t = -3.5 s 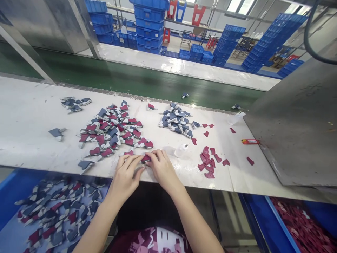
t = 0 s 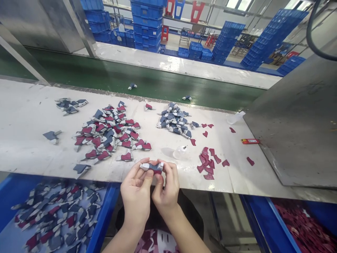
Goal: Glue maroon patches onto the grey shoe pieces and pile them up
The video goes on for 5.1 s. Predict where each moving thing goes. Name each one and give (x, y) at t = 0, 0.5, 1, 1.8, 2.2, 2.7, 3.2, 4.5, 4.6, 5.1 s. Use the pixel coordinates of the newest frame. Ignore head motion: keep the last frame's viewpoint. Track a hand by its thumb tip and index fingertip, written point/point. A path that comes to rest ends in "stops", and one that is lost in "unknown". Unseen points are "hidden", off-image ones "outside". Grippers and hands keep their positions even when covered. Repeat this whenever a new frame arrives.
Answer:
grey shoe piece with maroon patch: (152, 167) (153, 167) (147, 158) hidden hidden hidden hidden hidden hidden hidden
grey shoe piece: (132, 86) (132, 86) (132, 86) (104, 78) (116, 91) (145, 121) (177, 162) (173, 159) stops
grey shoe piece: (187, 98) (187, 98) (187, 98) (159, 92) (179, 104) hidden hidden hidden hidden hidden
clear plastic glue bottle: (180, 152) (180, 152) (180, 152) (180, 152) (180, 152) (180, 152) hidden (194, 173) stops
left hand: (154, 167)/(147, 157) (155, 169)/(147, 161) (143, 164)/(140, 160) (104, 81)/(101, 79) unknown
right hand: (161, 174)/(160, 160) (166, 167)/(156, 156) (145, 159)/(140, 154) (158, 95)/(158, 92) (177, 109)/(175, 104) (185, 168)/(181, 164) (175, 165)/(174, 148) (188, 167)/(191, 163) stops

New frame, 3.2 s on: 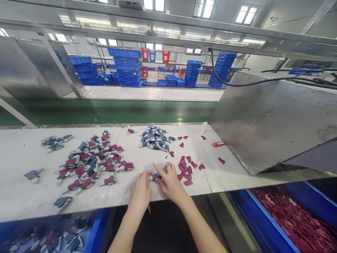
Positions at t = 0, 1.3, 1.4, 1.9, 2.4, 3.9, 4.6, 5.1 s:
grey shoe piece: (155, 176) (151, 173) (151, 172) (151, 172) (151, 172) (150, 173) (141, 172) (136, 177)
clear plastic glue bottle: hidden (171, 182) (170, 182) (171, 180) (175, 183) (175, 180) (157, 163) (156, 163)
left hand: (146, 177)/(151, 175) (147, 180)/(149, 177) (147, 179)/(149, 176) (148, 180)/(149, 176) (148, 179)/(149, 176) (148, 179)/(149, 176) (139, 179)/(136, 176) (135, 181)/(133, 179)
right hand: (157, 180)/(153, 164) (165, 178)/(167, 174) (164, 179)/(166, 174) (165, 178)/(166, 173) (170, 181)/(170, 178) (171, 175)/(171, 177) (152, 170)/(159, 157) (170, 152)/(170, 154)

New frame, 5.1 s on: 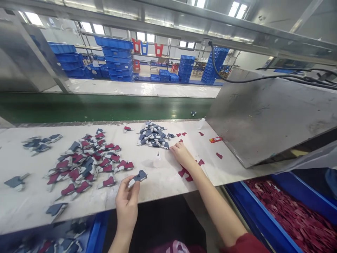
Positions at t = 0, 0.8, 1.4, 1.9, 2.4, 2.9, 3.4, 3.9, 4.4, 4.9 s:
grey shoe piece: (140, 176) (149, 187) (150, 184) (154, 185) (155, 186) (144, 183) (134, 184) (145, 187) (149, 187) (144, 187)
maroon patch: (171, 149) (160, 183) (153, 185) (158, 189) (158, 190) (145, 187) (133, 188) (144, 183) (145, 184) (146, 183)
left hand: (138, 180)/(134, 178) (145, 191)/(145, 184) (148, 190)/(149, 185) (156, 186)/(152, 187) (154, 189)/(154, 183) (140, 189)/(143, 183) (131, 189)/(135, 184) (142, 185)/(148, 181) (144, 183)/(150, 183) (144, 184)/(147, 181)
right hand: (170, 148)/(170, 151) (167, 182)/(159, 179) (155, 185)/(156, 185) (158, 186)/(162, 179) (164, 187)/(157, 179) (150, 187)/(145, 178) (133, 184)/(135, 182) (145, 191)/(143, 184) (148, 188)/(148, 183) (152, 186)/(150, 192)

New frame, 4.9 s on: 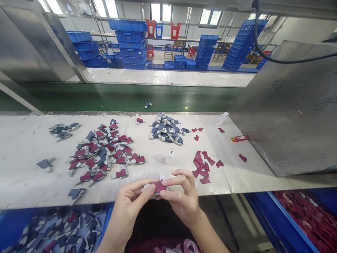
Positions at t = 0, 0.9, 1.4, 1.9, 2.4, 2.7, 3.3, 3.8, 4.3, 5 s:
grey shoe piece: (156, 189) (96, 138) hidden hidden hidden hidden hidden hidden hidden hidden
clear plastic glue bottle: (170, 157) (170, 157) (170, 159) (183, 172) (195, 180) (192, 179) (193, 178) (198, 182) (193, 180) (191, 178)
maroon patch: (158, 186) (101, 139) hidden hidden hidden hidden hidden hidden hidden hidden
grey shoe piece: (148, 105) (148, 105) (127, 101) (141, 105) (171, 168) (170, 169) stops
left hand: (156, 186)/(159, 181) (101, 138)/(103, 139) (126, 105)/(123, 102) (136, 108)/(138, 112) (167, 174)/(169, 170) (167, 174)/(169, 170) (169, 174)/(169, 170) (169, 175)/(169, 170) (167, 175)/(169, 169) (165, 174)/(170, 169)
right hand: (164, 189)/(162, 196) (162, 177)/(154, 178) (164, 166)/(161, 158) (171, 174)/(179, 168) (185, 176)/(189, 170) (184, 173)/(185, 169) (185, 173)/(187, 169) (190, 175)/(190, 174) (185, 175)/(184, 174) (182, 175)/(183, 171)

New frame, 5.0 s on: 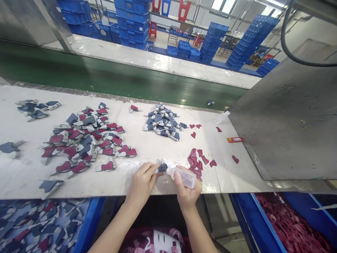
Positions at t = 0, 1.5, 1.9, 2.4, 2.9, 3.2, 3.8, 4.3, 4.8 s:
clear plastic glue bottle: (184, 177) (169, 155) stops
grey shoe piece: (162, 168) (152, 162) (153, 169) (157, 176) (153, 179) (154, 181) (155, 186) (154, 184) (151, 183)
maroon patch: (205, 160) (214, 161) (203, 159) (157, 180) (156, 180) (160, 179) (156, 190) (156, 188) (152, 187)
left hand: (157, 170)/(163, 165) (153, 166)/(149, 159) (152, 175)/(147, 161) (151, 187)/(153, 171) (154, 188)/(153, 174) (157, 188)/(155, 176) (155, 192)/(154, 178) (153, 191)/(153, 178) (148, 185)/(152, 179)
right hand: (176, 173)/(177, 169) (205, 155)/(211, 152) (205, 162)/(201, 161) (163, 181)/(164, 179) (162, 183)/(160, 185) (163, 181)/(169, 180) (165, 186)/(158, 182) (165, 186)/(158, 181) (158, 188)/(155, 180)

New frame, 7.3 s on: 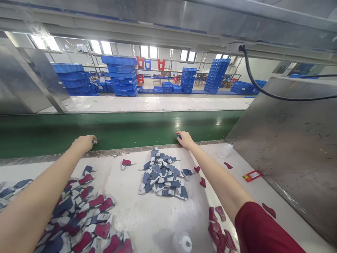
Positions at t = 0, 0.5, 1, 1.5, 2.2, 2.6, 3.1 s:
clear plastic glue bottle: (183, 242) (183, 242) outside outside outside outside outside
grey shoe piece: (94, 141) (125, 208) outside outside outside outside outside
grey shoe piece: (179, 136) (174, 172) hidden hidden hidden hidden hidden
left hand: (100, 131)/(99, 130) (126, 198)/(131, 192) outside/(164, 250) outside outside stops
right hand: (175, 137)/(175, 134) (182, 179)/(176, 175) outside/(186, 244) outside outside outside outside

